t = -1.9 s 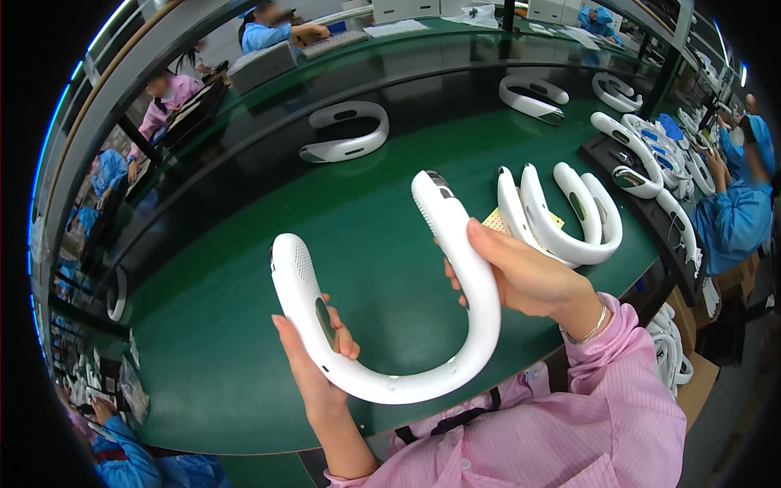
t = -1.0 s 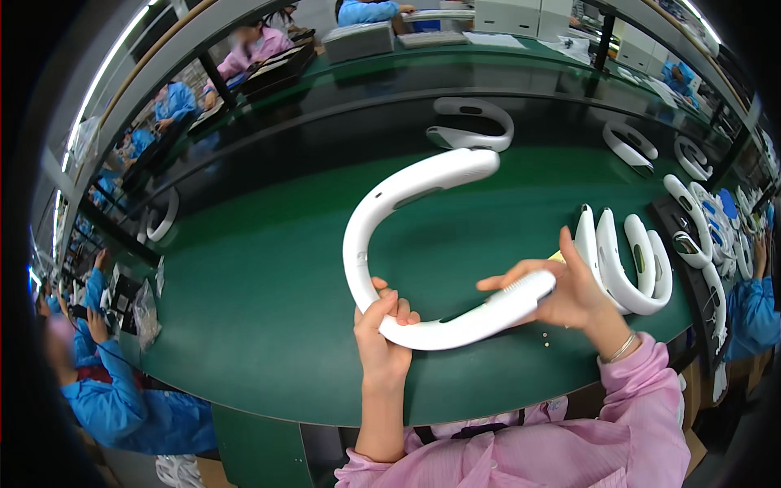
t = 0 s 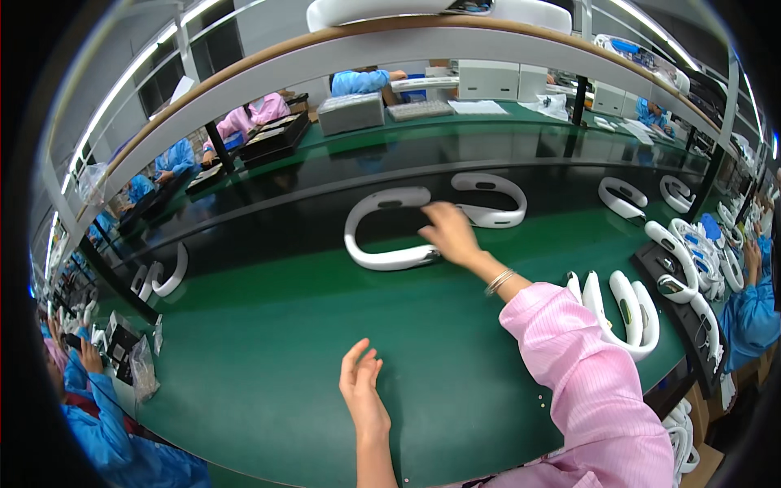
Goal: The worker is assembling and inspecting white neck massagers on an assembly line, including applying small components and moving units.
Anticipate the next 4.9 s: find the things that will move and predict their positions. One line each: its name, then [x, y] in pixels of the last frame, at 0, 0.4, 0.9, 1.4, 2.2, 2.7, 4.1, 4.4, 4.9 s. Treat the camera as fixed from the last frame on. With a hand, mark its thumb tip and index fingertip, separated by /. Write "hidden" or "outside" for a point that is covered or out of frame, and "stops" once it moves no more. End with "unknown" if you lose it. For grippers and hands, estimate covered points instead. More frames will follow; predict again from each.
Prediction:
white neck massager: [351, 232] [567, 226] stops
white neck massager: [521, 204] [524, 219] [624, 348] [535, 356] [513, 345] [507, 354] [489, 307] [447, 320] [554, 378]
left hand: [369, 360]/[366, 342] [407, 364]/[398, 344] [486, 424]/[454, 384] [421, 410]/[459, 403] [423, 390]/[463, 385] [438, 391]/[464, 376] [444, 381]/[410, 345] [389, 398]/[388, 359] [421, 444]/[414, 366]
right hand: [430, 237]/[432, 213] [496, 241]/[497, 219] [569, 377]/[580, 296] [558, 363]/[528, 365] [534, 356]/[506, 363] [526, 355]/[506, 353] [474, 435]/[459, 406] [563, 356]/[554, 332] [542, 371]/[560, 339]

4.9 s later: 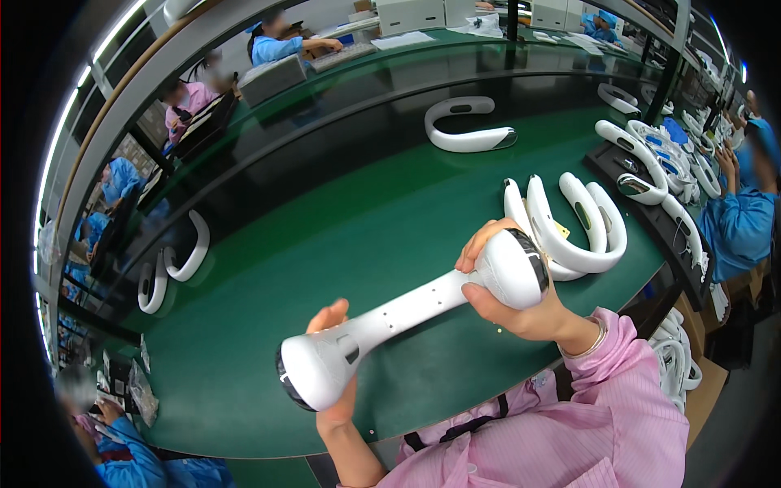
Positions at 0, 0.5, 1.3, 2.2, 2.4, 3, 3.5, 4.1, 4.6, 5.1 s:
white neck massager: [412, 309] [416, 383] [283, 291] [251, 277] [248, 276] [362, 284] [383, 263] [343, 234] [349, 182] [416, 115]
white neck massager: [188, 271] [188, 271] [188, 271] [188, 271] [188, 271] [188, 271] [188, 271] [188, 271] [188, 271] [289, 207]
left hand: [333, 395]/[324, 311] [289, 313]/[341, 309] [337, 318]/[325, 298] [263, 304]/[289, 272] [280, 321]/[308, 267] [314, 326]/[344, 293] [336, 356]/[376, 305] [315, 318]/[337, 276] [314, 235]/[338, 210] [298, 217]/[287, 204]
right hand: [462, 296]/[475, 254] [454, 217]/[446, 248] [459, 297]/[436, 314] [406, 347]/[382, 324] [412, 344]/[390, 316] [500, 289]/[454, 261] [491, 240]/[441, 250] [441, 282]/[433, 274] [435, 234]/[439, 239] [418, 209]/[408, 206]

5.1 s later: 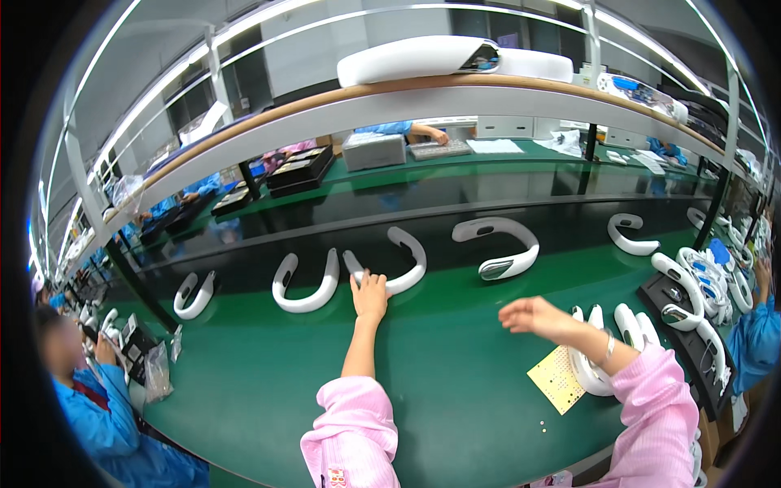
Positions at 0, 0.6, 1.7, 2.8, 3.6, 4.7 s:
white neck massager: [393, 285] [516, 359] [493, 366] [457, 361] [536, 386] [406, 372]
left hand: [389, 295]/[382, 280] [427, 423]/[469, 393] [481, 406]/[497, 393] [438, 392]/[432, 375] [449, 455]/[415, 401] [412, 395]/[404, 376]
right hand: [510, 319]/[500, 314] [533, 390]/[522, 364] [500, 403]/[485, 400] [526, 441]/[508, 386] [551, 396]/[572, 352] [555, 357]/[512, 373]

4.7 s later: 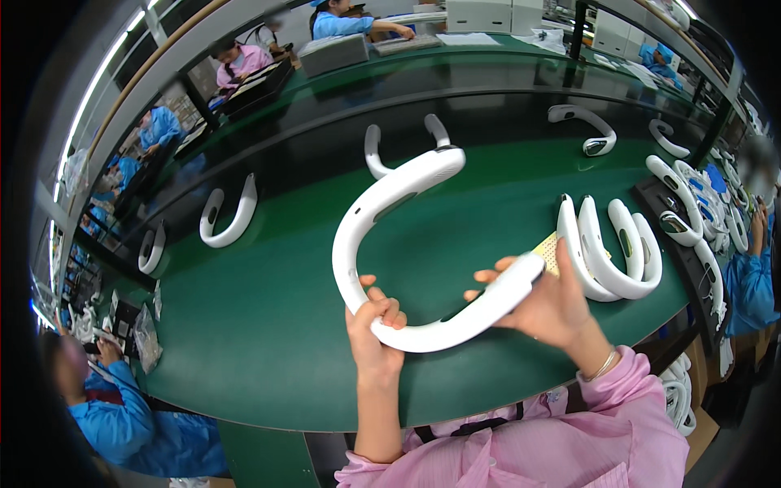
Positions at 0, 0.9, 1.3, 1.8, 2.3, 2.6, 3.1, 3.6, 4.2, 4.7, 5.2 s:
white neck massager: [345, 266] [362, 132] stops
white neck massager: [397, 174] [437, 170] [538, 174] [528, 258] [431, 214] [429, 211] [440, 228] [427, 236] [410, 246] [327, 263] [377, 322]
left hand: [383, 299]/[373, 277] [343, 283]/[348, 270] [385, 293]/[364, 252] [419, 357]/[448, 329] [351, 311]/[409, 321] [376, 307]/[425, 309] [427, 325]/[442, 324] [410, 338]/[428, 334] [358, 318]/[335, 289] [372, 303]/[377, 283] [307, 395]/[331, 309]
right hand: [551, 247]/[499, 267] [443, 177]/[448, 154] [527, 183]/[520, 168] [561, 241]/[524, 211] [490, 302]/[472, 294] [479, 302]/[461, 297] [465, 307]/[449, 307] [456, 312]/[442, 311] [490, 321]/[493, 275] [424, 414]/[403, 324] [464, 322]/[470, 279]

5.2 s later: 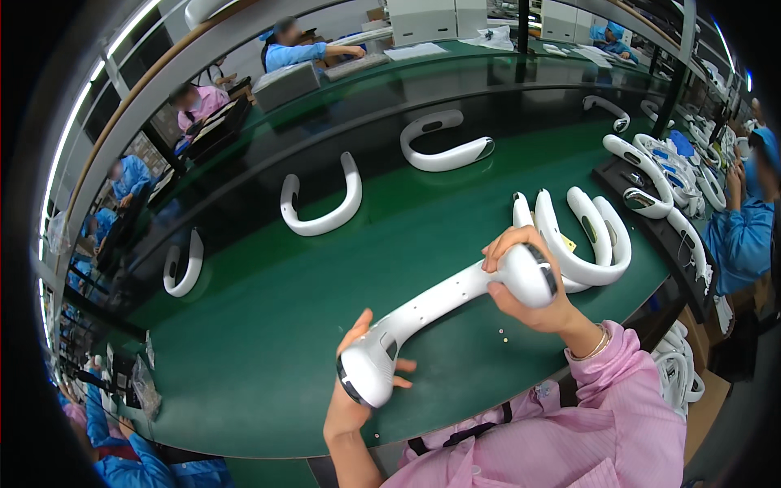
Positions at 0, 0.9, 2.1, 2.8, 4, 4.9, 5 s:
white neck massager: [437, 299] [386, 390] [282, 195] stops
white neck massager: [322, 224] [322, 224] [401, 290] [360, 282] [352, 271] [342, 268] [337, 266]
left hand: [364, 397]/[362, 318] [290, 320]/[327, 311] [382, 385]/[338, 331] [315, 369]/[347, 353] [331, 345]/[375, 329] [347, 356]/[378, 321] [343, 355]/[374, 318]
right hand: [492, 297]/[494, 257] [415, 273]/[419, 267] [443, 289]/[414, 245] [464, 326]/[446, 305] [451, 304]/[427, 313] [415, 409]/[386, 358] [411, 424]/[378, 376]

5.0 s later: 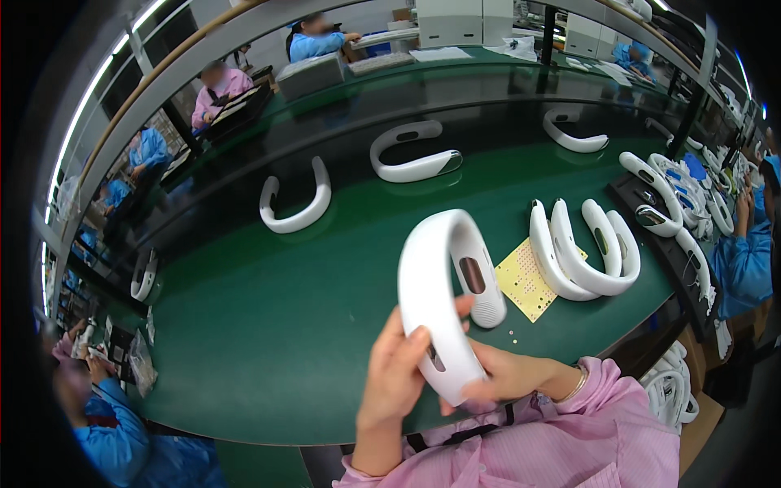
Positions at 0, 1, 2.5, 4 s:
white neck massager: [433, 228] [374, 234] [427, 340] [218, 305]
left hand: [419, 323]/[437, 293] [350, 297]/[353, 275] [367, 414]/[321, 346] [295, 328]/[287, 313]
right hand: [461, 404]/[424, 356] [428, 386]/[416, 354] [475, 313]/[484, 271] [407, 234]/[349, 297]

